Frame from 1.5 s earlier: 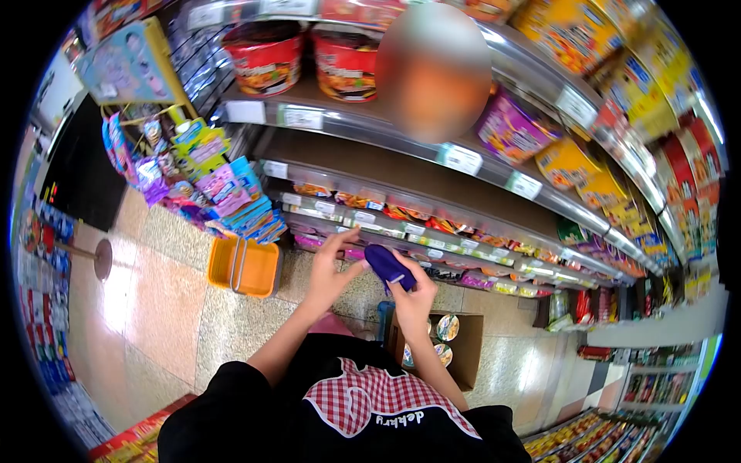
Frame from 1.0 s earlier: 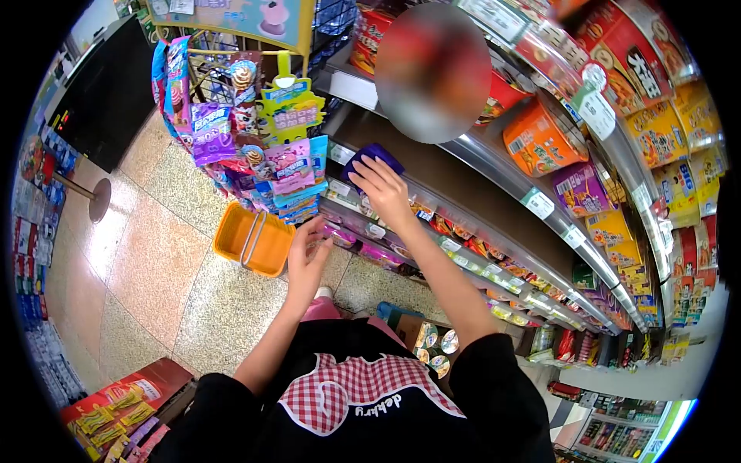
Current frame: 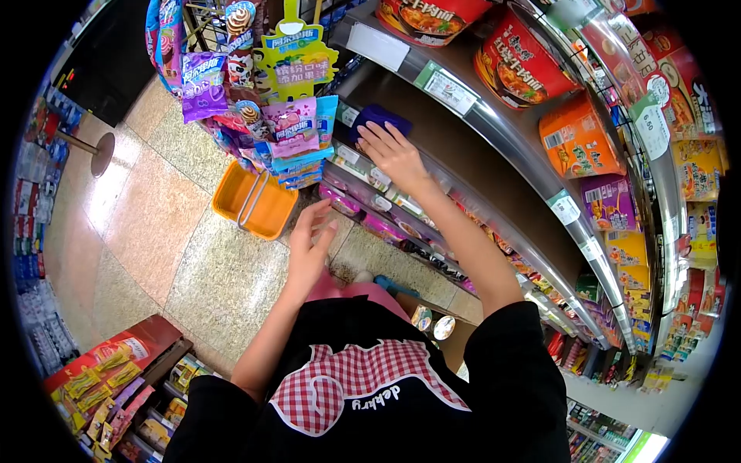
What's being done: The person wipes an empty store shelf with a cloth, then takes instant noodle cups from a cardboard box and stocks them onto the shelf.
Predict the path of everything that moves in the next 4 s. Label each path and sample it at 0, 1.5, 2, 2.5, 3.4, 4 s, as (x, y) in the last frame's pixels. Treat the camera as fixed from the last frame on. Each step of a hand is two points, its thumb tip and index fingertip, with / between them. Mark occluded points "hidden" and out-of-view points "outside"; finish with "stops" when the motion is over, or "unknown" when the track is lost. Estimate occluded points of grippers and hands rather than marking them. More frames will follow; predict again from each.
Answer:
folded purple cloth: (380, 126) (439, 168) (478, 204) (510, 234) (549, 277) (568, 298)
left hand: (334, 226)/(328, 202) (409, 206)/(422, 161) (429, 232)/(455, 196) unknown
right hand: (374, 155)/(365, 140) (415, 191)/(415, 169) (456, 217)/(463, 201) (493, 243)/(501, 232) (535, 282)/(546, 272) (555, 298)/(573, 294)

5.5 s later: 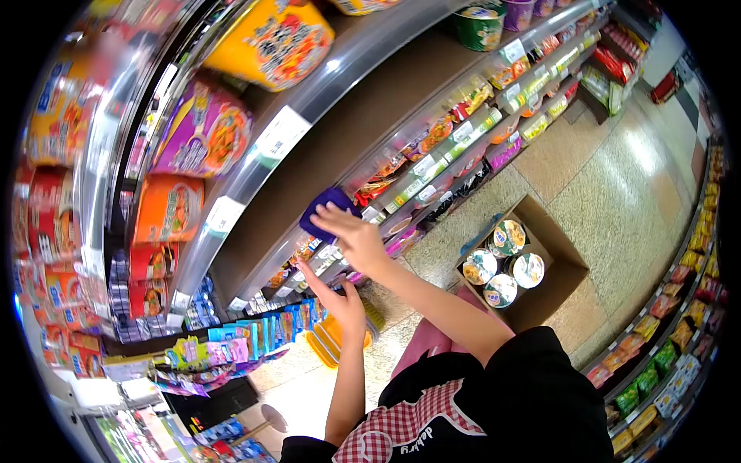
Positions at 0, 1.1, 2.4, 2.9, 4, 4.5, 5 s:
folded purple cloth: (330, 214) (283, 254) (265, 261) (338, 191) (455, 49) (416, 76) (326, 161)
left hand: (343, 280)/(301, 261) (326, 343)/(292, 335) (344, 332)/(312, 326) (349, 258)/(313, 243) (384, 208)/(346, 183) (381, 214)/(345, 186) (344, 239)/(304, 226)
right hand: (340, 236)/(316, 217) (295, 267)/(269, 262) (285, 277)/(264, 282) (352, 206)/(328, 209) (471, 58)/(448, 40) (422, 79)/(416, 68) (325, 172)/(321, 166)

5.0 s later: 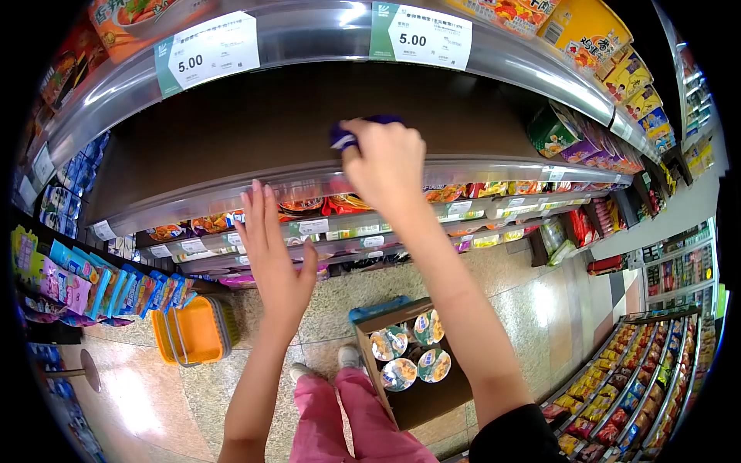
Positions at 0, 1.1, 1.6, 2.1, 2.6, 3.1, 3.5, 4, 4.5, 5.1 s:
folded purple cloth: (364, 131) (485, 133) (287, 139) (170, 168) (105, 198) (82, 206) (90, 185) (119, 145) (119, 146) (107, 201)
left hand: (302, 241)/(269, 188) (296, 245)/(254, 187) (265, 258)/(222, 199) (177, 243)/(124, 220) (153, 242)/(108, 221) (152, 248)/(112, 221) (156, 246)/(112, 220) (159, 244)/(113, 220) (159, 245)/(112, 220) (158, 233)/(110, 221)
right hand: (353, 142)/(349, 133) (461, 131)/(473, 114) (259, 175)/(268, 130) (178, 198)/(164, 168) (112, 203)/(103, 200) (93, 215)/(81, 216) (94, 187)/(88, 186) (120, 138)/(113, 133) (121, 145)/(111, 142) (121, 208)/(110, 203)

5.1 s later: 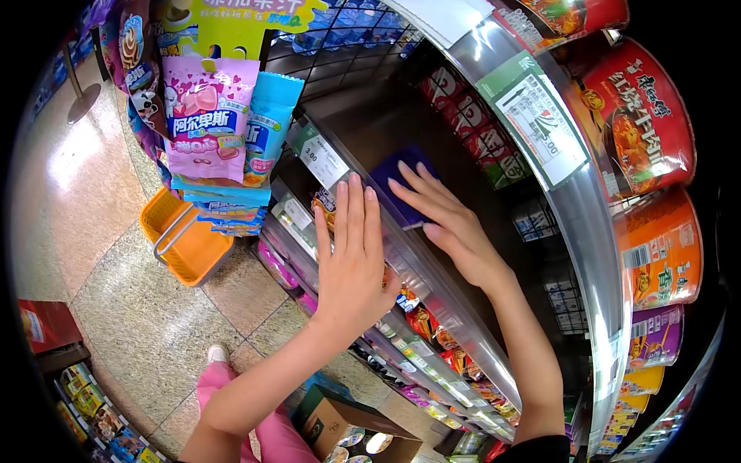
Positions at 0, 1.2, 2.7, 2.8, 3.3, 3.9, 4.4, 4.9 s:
folded purple cloth: (404, 185) (411, 98) hidden (429, 214) (491, 198) (470, 267) (494, 244) (511, 253)
left hand: (383, 267)/(368, 191) (391, 289)/(391, 213) (397, 290)/(397, 222) unknown
right hand: (421, 231)/(397, 185) (413, 103)/(409, 78) unknown

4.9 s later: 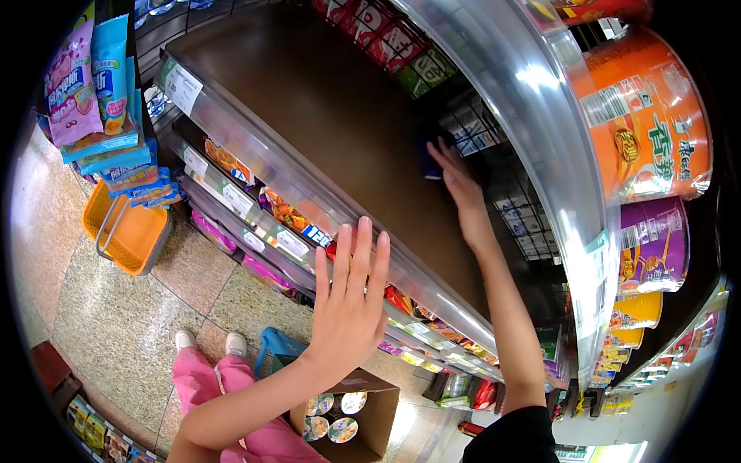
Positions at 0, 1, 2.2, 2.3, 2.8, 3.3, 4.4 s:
folded purple cloth: (434, 159) (454, 163) (453, 228) (456, 215) (481, 207) (476, 211) (465, 266)
left hand: (371, 303)/(380, 237) (391, 314)/(399, 253) (393, 351)/(415, 297) (402, 348)/(423, 295) (416, 338)/(435, 287) (420, 339)/(441, 289) (440, 345)/(459, 302)
right hand: (445, 171)/(431, 149) (463, 181)/(456, 160) (457, 248)/(453, 227) (459, 230)/(456, 207) (485, 215)/(485, 198) (467, 218)/(470, 196) (471, 296)/(461, 271)

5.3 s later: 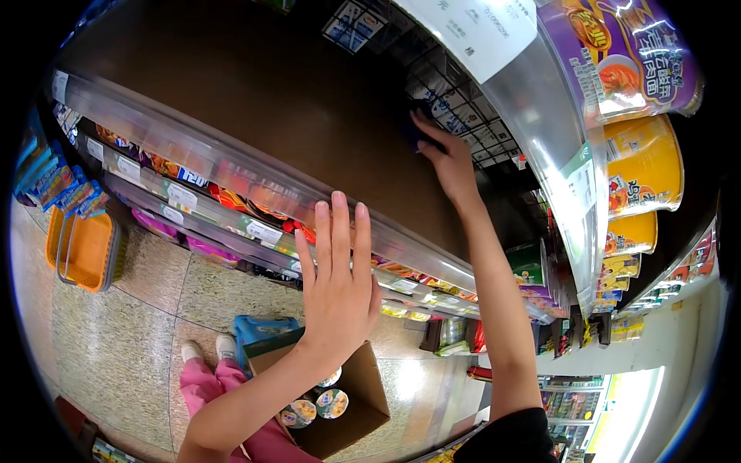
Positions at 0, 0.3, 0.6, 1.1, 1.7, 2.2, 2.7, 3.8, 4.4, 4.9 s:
folded purple cloth: (419, 131) (397, 178) (417, 197) (437, 139) (436, 193) (454, 206) (476, 169) (485, 230) (493, 189) (499, 240)
left hand: (365, 279)/(356, 209) (379, 284)/(372, 215) (384, 286)/(380, 222) (387, 287)/(383, 223) (397, 295)/(404, 233) (408, 297)/(417, 239) (428, 300)/(442, 248) (436, 304)/(466, 262) (439, 303)/(471, 264) unknown
right hand: (423, 149)/(417, 119) (418, 219)/(396, 183) (437, 235)/(416, 205) (447, 161)/(438, 135) (452, 228)/(433, 194) (471, 238)/(454, 207) (477, 187)/(474, 163) (491, 254)/(484, 229) (497, 198)/(495, 182) (501, 257)/(499, 234)

